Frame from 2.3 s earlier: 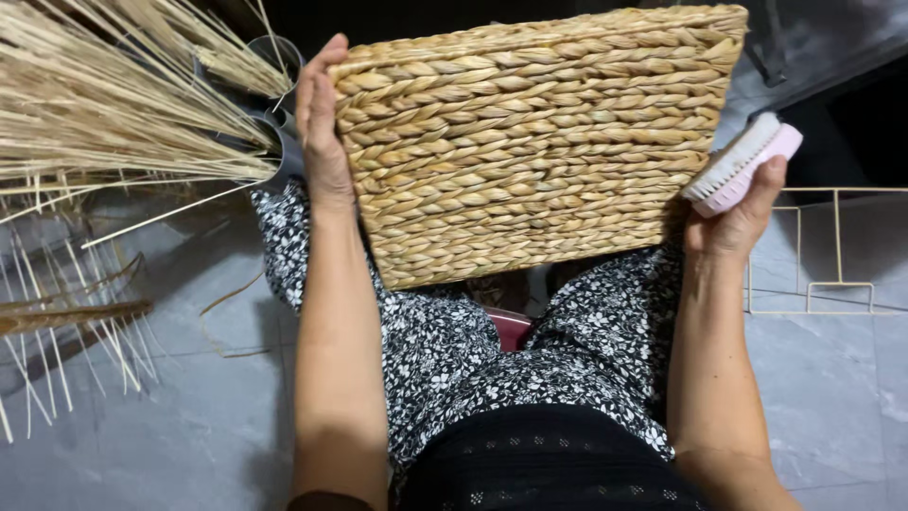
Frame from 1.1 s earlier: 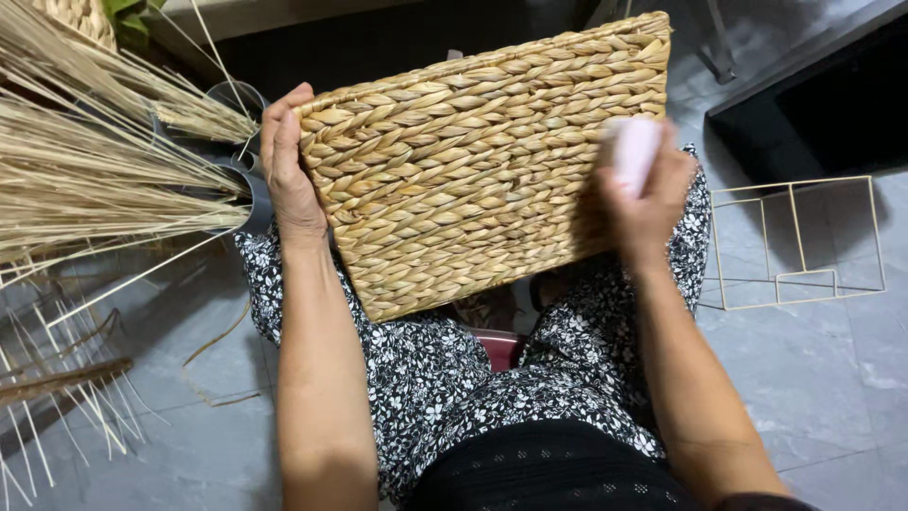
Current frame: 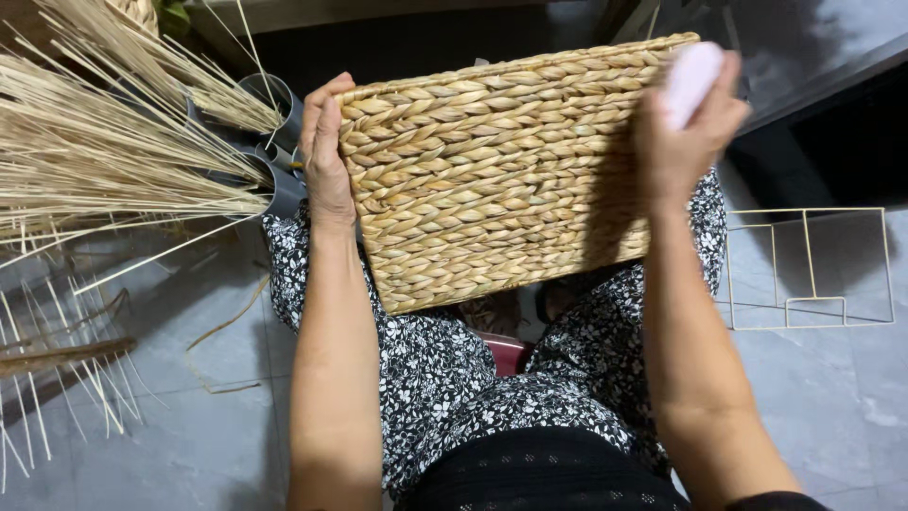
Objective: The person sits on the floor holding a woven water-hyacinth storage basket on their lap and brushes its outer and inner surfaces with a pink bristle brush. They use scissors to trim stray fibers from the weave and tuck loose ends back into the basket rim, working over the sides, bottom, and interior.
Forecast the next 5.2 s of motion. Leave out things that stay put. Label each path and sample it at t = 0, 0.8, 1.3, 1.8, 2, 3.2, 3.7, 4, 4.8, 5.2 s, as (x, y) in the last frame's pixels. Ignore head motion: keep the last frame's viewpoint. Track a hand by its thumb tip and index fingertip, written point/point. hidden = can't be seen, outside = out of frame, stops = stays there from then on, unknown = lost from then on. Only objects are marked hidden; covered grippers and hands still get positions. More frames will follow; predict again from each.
woven water-hyacinth basket: (511, 173) (513, 174) (512, 172) (527, 172) (518, 168) (490, 172) (489, 176) (486, 173) (486, 173) (497, 175)
pink bristle brush: (690, 82) (725, 64) (448, 117) (573, 81) (358, 159) (494, 215) (508, 244) (419, 283) (393, 283) (622, 204)
left hand: (326, 104)/(347, 87) (327, 103)/(349, 89) (313, 106)/(341, 93) (328, 101)/(361, 86) (314, 99)/(345, 84) (290, 104)/(321, 87) (287, 104)/(316, 85) (281, 104)/(313, 86) (283, 100)/(312, 82) (296, 106)/(326, 92)
right hand: (653, 96)/(738, 51) (701, 76)/(777, 25) (432, 155)/(471, 69) (546, 111)/(614, 57) (346, 194)/(379, 107) (477, 242)/(518, 177) (484, 268)/(533, 214) (417, 317)/(427, 248) (394, 314)/(404, 243) (586, 221)/(655, 172)

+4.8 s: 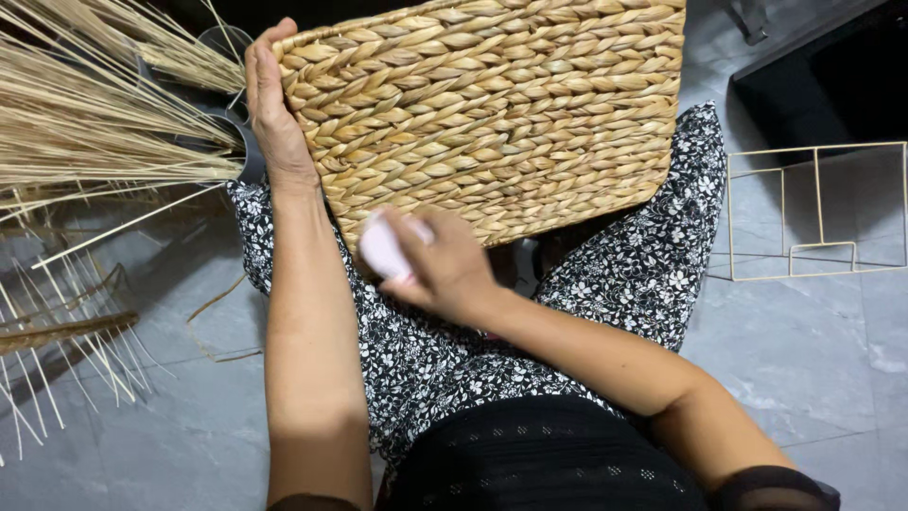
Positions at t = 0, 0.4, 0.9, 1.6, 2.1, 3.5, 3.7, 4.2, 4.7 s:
woven water-hyacinth basket: (482, 125) (494, 127) (502, 116) (498, 122) (490, 121) (485, 125) (486, 124) (480, 122) (478, 120)
pink bristle brush: (389, 247) (631, 154) (369, 220) (730, 120) (711, 120) (707, 123) (707, 121) (696, 104) (693, 86)
left hand: (256, 52)/(286, 29) (270, 57)/(303, 40) (271, 52)/(301, 30) (275, 53)/(300, 23) (259, 57)/(276, 26) (256, 60)/(298, 38) (257, 61)/(296, 40) (253, 51)/(302, 37) (246, 60)/(292, 43)
right hand: (392, 280)/(398, 205) (592, 174)/(668, 116) (379, 252)/(392, 170) (726, 111)/(777, 83) (705, 118)/(761, 88) (701, 124)/(755, 90) (703, 125)/(756, 90) (716, 97)/(719, 52) (726, 79)/(689, 63)

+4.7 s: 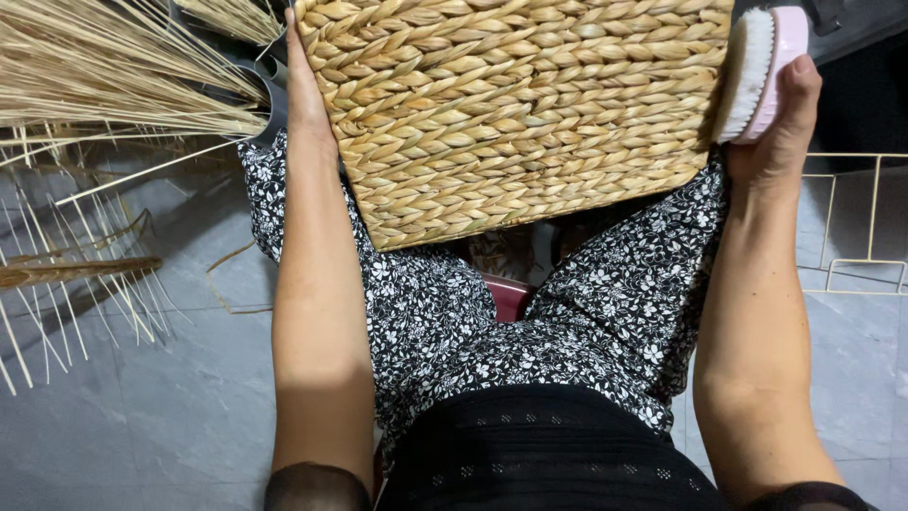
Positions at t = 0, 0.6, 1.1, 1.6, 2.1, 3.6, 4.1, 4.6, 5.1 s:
woven water-hyacinth basket: (518, 97) (525, 86) (540, 45) (546, 76) (543, 149) (541, 111) (532, 121) (533, 122) (574, 106)
pink bristle brush: (760, 74) (807, 94) (777, 103) (797, 103) (797, 107) (445, 196) (630, 164) (399, 211) (605, 168)
left hand: (284, 16)/(332, 1) (261, 16)/outside (234, 29)/(291, 26) (284, 12)/(331, 18) (331, 50)/(356, 83) (316, 199)/(334, 190) (320, 217)/(342, 214) (310, 205)/(330, 199) (360, 190)/(378, 182)
right hand: (801, 68)/(759, 47) (872, 91)/(826, 36) (823, 91)/(782, 41) (836, 100)/(791, 47) (825, 108)/(782, 66) (438, 240)/(458, 140) (607, 174)/(635, 147) (406, 251)/(406, 193) (595, 185)/(627, 153)

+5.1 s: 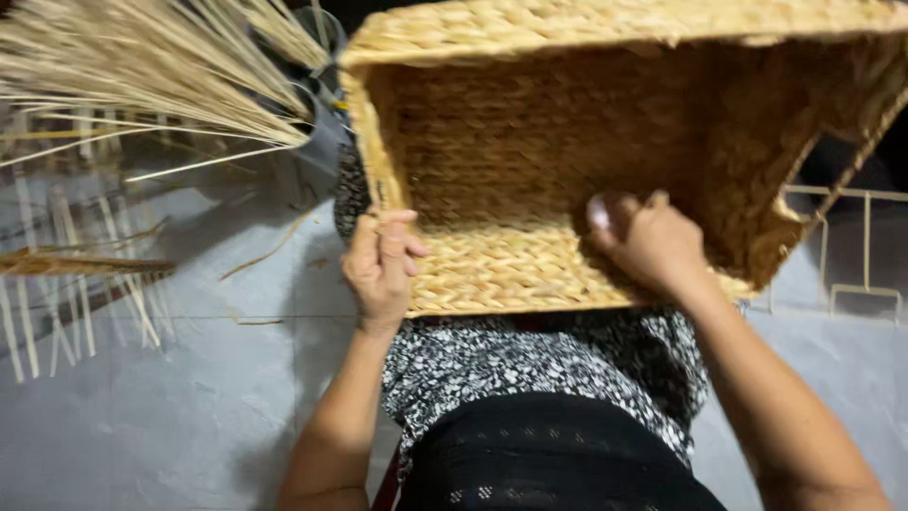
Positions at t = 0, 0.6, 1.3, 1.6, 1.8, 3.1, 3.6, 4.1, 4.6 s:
woven water-hyacinth basket: (582, 163) (608, 146) (609, 142) (615, 137) (615, 143) (603, 148) (579, 149) (564, 152) (557, 148)
pink bristle brush: (604, 216) (599, 199) (476, 219) (648, 185) (568, 196) (531, 215) (516, 229) (616, 217) (431, 232)
left hand: (393, 224)/(407, 218) (415, 202)/(427, 198) (415, 186)/(426, 180) (420, 190)/(432, 184) (419, 184)/(430, 178) (405, 193)/(418, 189) (386, 205)/(398, 201) (380, 214)/(392, 209) (370, 208)/(383, 205)
right hand: (596, 231)/(623, 204) (592, 208)/(602, 178) (478, 240)/(477, 195) (625, 193)/(638, 175) (557, 196)/(579, 181) (527, 237)/(533, 195) (510, 254)/(521, 208) (606, 239)/(622, 200) (429, 265)/(432, 216)

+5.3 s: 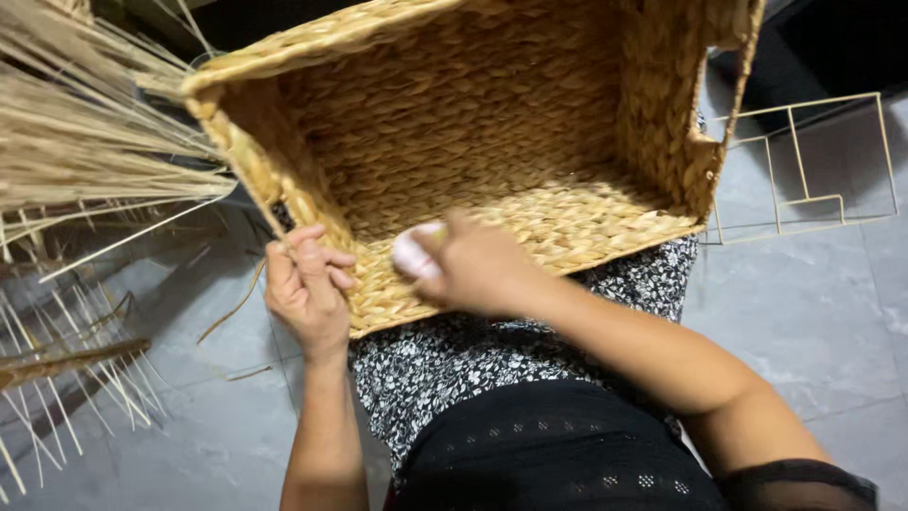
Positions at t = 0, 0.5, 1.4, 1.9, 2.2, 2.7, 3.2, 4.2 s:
woven water-hyacinth basket: (475, 135) (453, 151) (463, 157) (453, 157) (460, 153) (455, 158) (463, 164) (458, 157)
pink bristle brush: (417, 251) (611, 194) (580, 176) (406, 240) (584, 170) (390, 291) (634, 216) (558, 187)
left hand: (306, 241)/(319, 234) (306, 261)/(318, 253) (302, 255)/(314, 248) (294, 255)/(306, 249) (305, 252)/(316, 244) (298, 256)/(310, 250) (291, 260)/(244, 243) (516, 277)/(515, 255)
right hand: (419, 292)/(421, 239) (597, 229)/(611, 176) (575, 200)/(591, 159) (401, 269)/(410, 230) (575, 183)/(591, 152) (401, 336)/(383, 273) (626, 245)/(639, 187) (561, 219)/(555, 168)

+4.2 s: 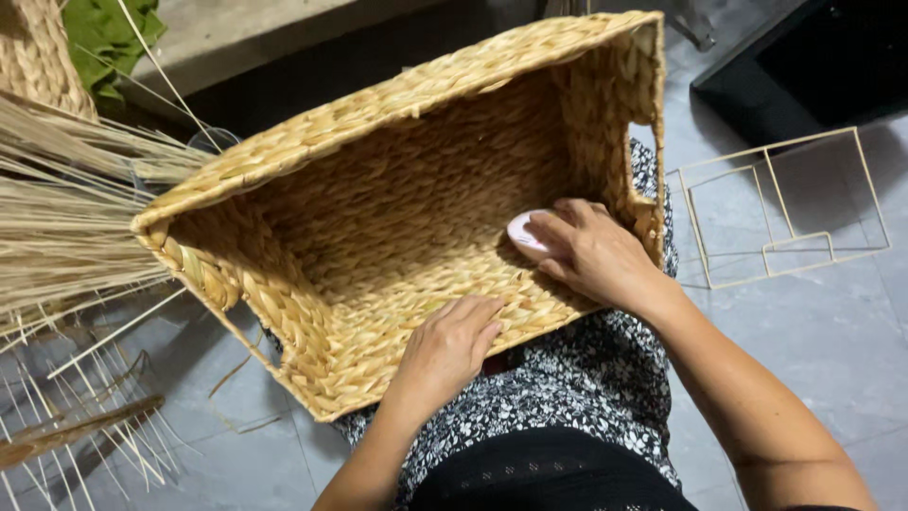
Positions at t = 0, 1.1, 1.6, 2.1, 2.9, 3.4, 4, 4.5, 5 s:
woven water-hyacinth basket: (433, 213) (448, 253) (448, 233) (443, 234) stops
pink bristle brush: (533, 234) (559, 227) stops
metal scissors: hidden hidden hidden (827, 278) (628, 308) (632, 307) (621, 303) stops
left hand: (498, 326)/(498, 303) (512, 362)/(512, 334) (516, 335)/(516, 310) (511, 318)/(508, 283) (505, 309)/(513, 286) stops

